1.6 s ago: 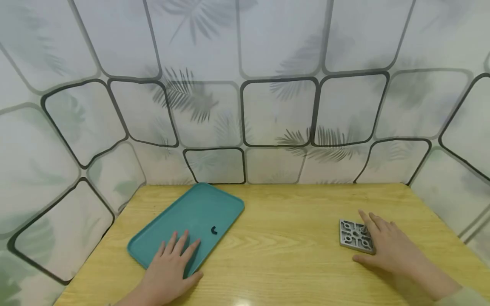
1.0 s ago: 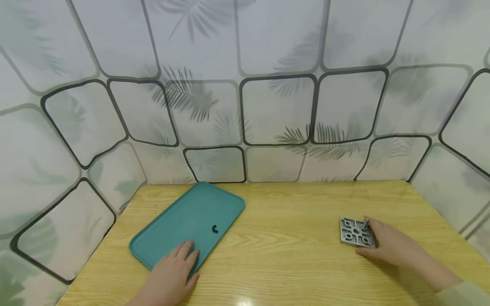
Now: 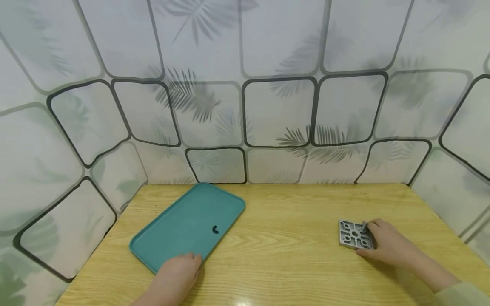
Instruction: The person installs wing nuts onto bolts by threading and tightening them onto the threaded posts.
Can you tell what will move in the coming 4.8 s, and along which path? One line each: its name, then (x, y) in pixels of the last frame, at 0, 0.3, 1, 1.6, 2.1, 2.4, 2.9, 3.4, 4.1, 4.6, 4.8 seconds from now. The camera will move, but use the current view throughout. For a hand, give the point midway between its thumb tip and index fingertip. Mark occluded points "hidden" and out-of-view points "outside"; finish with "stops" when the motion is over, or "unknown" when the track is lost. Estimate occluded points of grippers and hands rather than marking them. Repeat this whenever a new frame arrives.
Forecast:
teal plastic tray: (189, 225) (189, 225) (178, 234) (171, 236) (171, 236) (173, 236) stops
square metal plate with bolt: (355, 235) (353, 234) (335, 236) (314, 235) (304, 235) (299, 235) (289, 234) (281, 235) (276, 234) stops
left hand: (200, 271) (196, 274) (198, 270) (201, 263) (202, 262) (204, 259) (206, 258) (207, 256) stops
right hand: (360, 236) (357, 237) (339, 239) (316, 239) (307, 239) (303, 238) (293, 238) (286, 238) (280, 237) stops

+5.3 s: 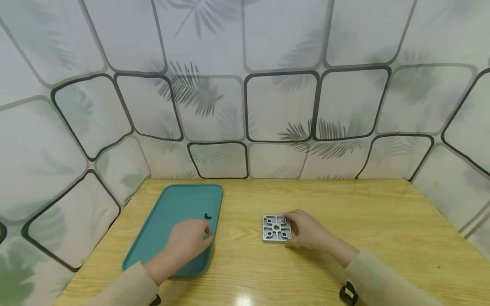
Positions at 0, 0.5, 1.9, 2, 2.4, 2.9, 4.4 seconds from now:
black wing nut: (207, 217) (207, 217) (209, 218) (209, 218) (210, 216) (208, 213) (236, 211)
left hand: (211, 237) (200, 224) (209, 220) (209, 221) (212, 221) (211, 217) (235, 209)

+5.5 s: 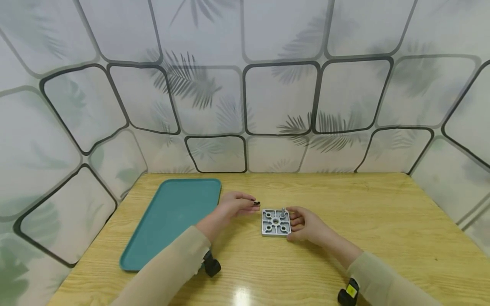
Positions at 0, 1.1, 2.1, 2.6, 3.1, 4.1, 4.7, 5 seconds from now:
black wing nut: (256, 203) (269, 200) (276, 200) (283, 203) (285, 207) stops
left hand: (254, 201) (267, 198) (274, 198) (281, 201) (284, 205) stops

